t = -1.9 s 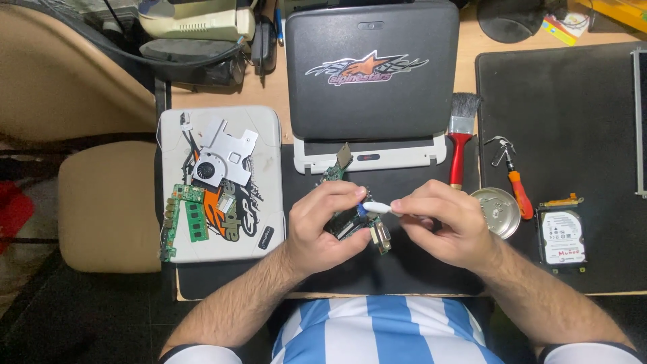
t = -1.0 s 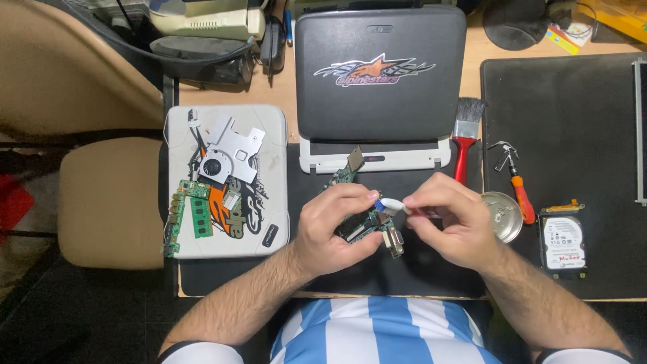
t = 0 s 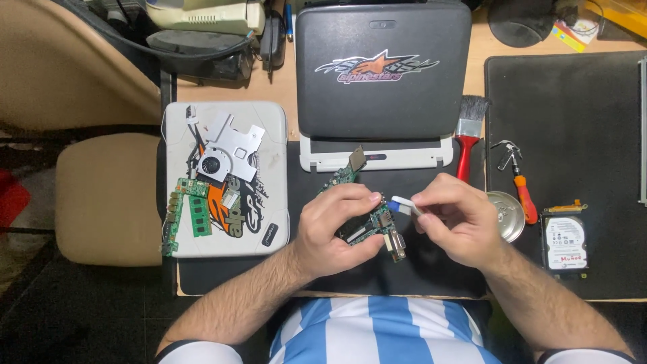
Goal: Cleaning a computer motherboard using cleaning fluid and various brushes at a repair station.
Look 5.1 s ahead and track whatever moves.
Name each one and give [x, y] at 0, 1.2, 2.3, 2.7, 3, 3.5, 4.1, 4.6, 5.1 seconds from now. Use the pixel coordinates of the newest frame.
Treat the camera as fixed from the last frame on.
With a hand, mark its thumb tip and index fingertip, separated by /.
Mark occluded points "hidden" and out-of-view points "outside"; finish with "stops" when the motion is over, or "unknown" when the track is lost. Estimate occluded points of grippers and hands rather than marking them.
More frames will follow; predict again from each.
green motherboard: [361, 211] [361, 210] [359, 210] [359, 207] [356, 195] [356, 174] [372, 152] [372, 157] [358, 169]
pink and white toothbrush: [434, 217] [428, 213] [421, 196] [403, 210] stops
left hand: [387, 231]/[379, 197] [387, 229]/[380, 195] [384, 231]/[375, 199] [388, 233]/[380, 203] [396, 231]/[393, 204] [391, 220]/[385, 190] [361, 194]/[359, 178] [368, 204]/[382, 192] [376, 210]/[375, 199]
right hand: [421, 213]/[412, 200] [409, 212]/[404, 205] [412, 195]/[404, 188] [398, 197]/[387, 189] [398, 217]/[378, 200] [403, 203]/[389, 193] [406, 204]/[402, 186] [425, 191]/[416, 180] [415, 201]/[404, 191]

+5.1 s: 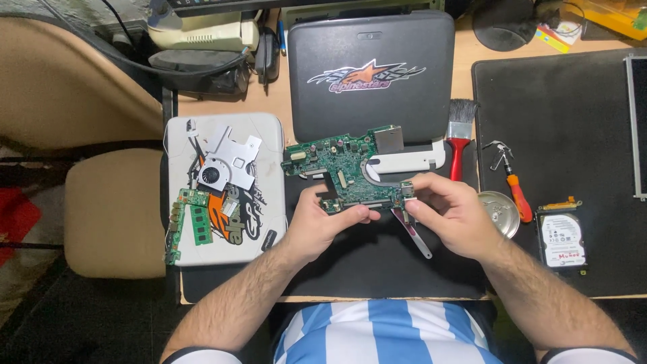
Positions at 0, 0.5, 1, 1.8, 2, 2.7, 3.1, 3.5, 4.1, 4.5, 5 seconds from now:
green motherboard: [353, 172] [343, 167] [332, 160] [332, 163] [332, 161] [339, 165] [347, 168] [348, 181] [348, 181] [348, 185] [347, 187]
pink and white toothbrush: [398, 213] [398, 213] [411, 187] [403, 191] [420, 180] [454, 179] [439, 181] [438, 171] [434, 166] [420, 175] [414, 179]
left hand: [371, 211]/[370, 200] [364, 201]/[359, 191] [356, 194]/[353, 187] [356, 192]/[351, 177] [355, 191]/[350, 178] [363, 198]/[354, 183] [369, 204]/[370, 185] [375, 204]/[356, 185] [372, 206]/[355, 187] [377, 201]/[357, 185] [377, 198]/[358, 183]
right hand: [410, 201]/[399, 192] [416, 185]/[406, 175] [410, 194]/[423, 192] [425, 199]/[423, 186] [438, 192]/[449, 186] [476, 173]/[503, 155] [454, 161]/[467, 157] [441, 165]/[452, 148] [440, 160]/[463, 143] [422, 169]/[447, 154] [417, 171]/[440, 156]

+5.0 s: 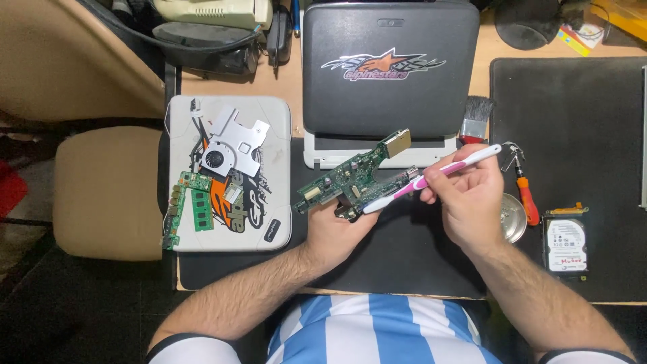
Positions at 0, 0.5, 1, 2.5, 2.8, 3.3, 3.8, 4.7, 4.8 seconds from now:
green motherboard: [358, 180] [359, 178] [359, 180] [366, 164] [360, 168] stops
pink and white toothbrush: [432, 177] [452, 166] [428, 175] [436, 173] [433, 176] [445, 166] [452, 162] [428, 175] [439, 170]
left hand: [389, 194]/[369, 177] [384, 194]/[365, 184] [385, 195]/[365, 184] [388, 207]/[370, 178] [387, 202]/[363, 176] [379, 196]/[357, 175] [374, 196]/[352, 173] [382, 197]/[360, 173] [383, 195]/[361, 171]
right hand: [431, 168]/[455, 154] [447, 159]/[473, 149] [427, 168]/[453, 156] [432, 167]/[459, 151] [433, 166]/[463, 154] [440, 158]/[470, 149] [450, 151]/[479, 144] [428, 163]/[455, 153] [438, 158]/[465, 149]

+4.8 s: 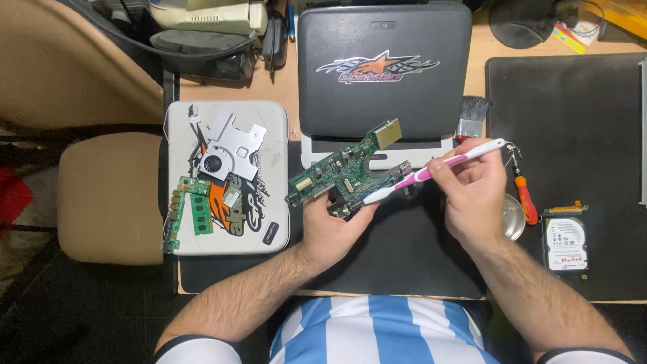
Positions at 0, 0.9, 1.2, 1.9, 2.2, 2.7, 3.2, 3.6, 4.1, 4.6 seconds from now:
green motherboard: [354, 173] [353, 172] [352, 172] [351, 174] [351, 174] [352, 178] [356, 181] [353, 182] [319, 159] [324, 155]
pink and white toothbrush: [434, 171] [420, 175] [435, 168] [427, 171] [432, 172] [430, 173] [428, 177] [422, 179] [486, 164] [392, 226]
left hand: [379, 197]/[356, 173] [378, 193]/[356, 172] [375, 196]/[353, 173] [376, 195]/[351, 173] [377, 196]/[355, 175] [377, 195]/[354, 172] [381, 196]/[358, 175] [381, 197]/[359, 178] [353, 184]/[329, 170] [344, 188]/[318, 165]
right hand: [433, 159]/[460, 149] [421, 167]/[450, 155] [437, 156]/[462, 148] [430, 161]/[456, 150] [430, 162]/[458, 152] [433, 160]/[458, 150] [428, 166]/[454, 154] [422, 171]/[447, 157] [474, 150]/[492, 113] [399, 195]/[402, 162]

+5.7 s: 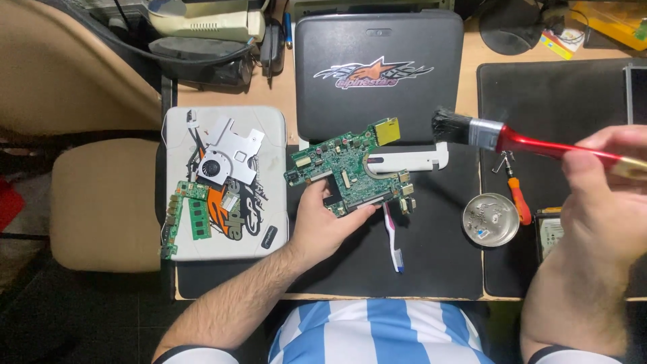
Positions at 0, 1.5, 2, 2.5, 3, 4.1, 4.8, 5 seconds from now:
green motherboard: [353, 171] [366, 180] stops
red-handled paintbrush: [531, 145] [411, 198] [416, 201] [396, 206] [399, 197] [397, 200] [397, 199] [392, 210]
left hand: [373, 206]/[358, 178] [382, 221]/[369, 188] [383, 220]/[366, 192] [384, 224]/[363, 200] [383, 223]/[369, 191] [380, 221]/[368, 191] stops
right hand: [570, 148]/[614, 136] [425, 212]/[427, 197] [404, 214]/[410, 199] [393, 220]/[395, 203] [395, 199]/[400, 188] [392, 202]/[398, 193] [394, 204]/[400, 192] [396, 222]/[391, 202]

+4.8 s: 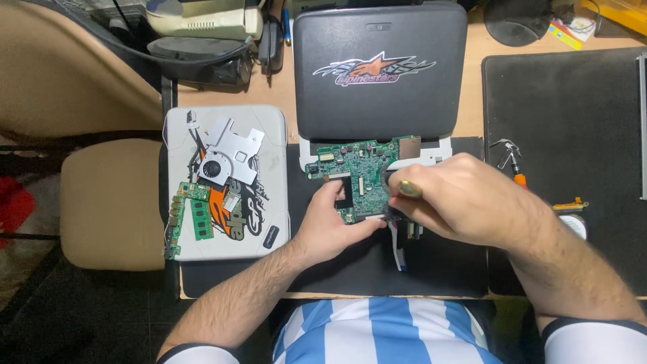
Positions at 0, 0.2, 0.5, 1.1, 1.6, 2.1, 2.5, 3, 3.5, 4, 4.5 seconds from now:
green motherboard: [368, 180] [369, 182] [365, 180] [367, 179] [367, 181] [369, 182] [369, 182] [368, 180] [360, 178] [342, 164] [358, 171]
red-handled paintbrush: [398, 201] [391, 214] [409, 209] [405, 204] [390, 211] [409, 207] [390, 219] [405, 203] [523, 188] [471, 148] [462, 155]
left hand: [382, 222]/[368, 193] [379, 222]/[371, 193] [382, 222]/[370, 188] [381, 220]/[367, 189] [381, 222]/[370, 191] [381, 222]/[369, 193] [383, 224]/[371, 193] [384, 224]/[370, 189] [382, 221]/[360, 189] [371, 203]/[346, 173] [365, 212]/[350, 184]
right hand: [395, 206]/[401, 194] [397, 225]/[391, 205] [404, 219]/[407, 203] [401, 213]/[409, 204] [396, 220]/[391, 202] [397, 216]/[400, 202] [391, 230]/[391, 217] [393, 215]/[401, 203] [495, 193]/[502, 183] [451, 173]/[455, 157] [445, 195]/[439, 167]

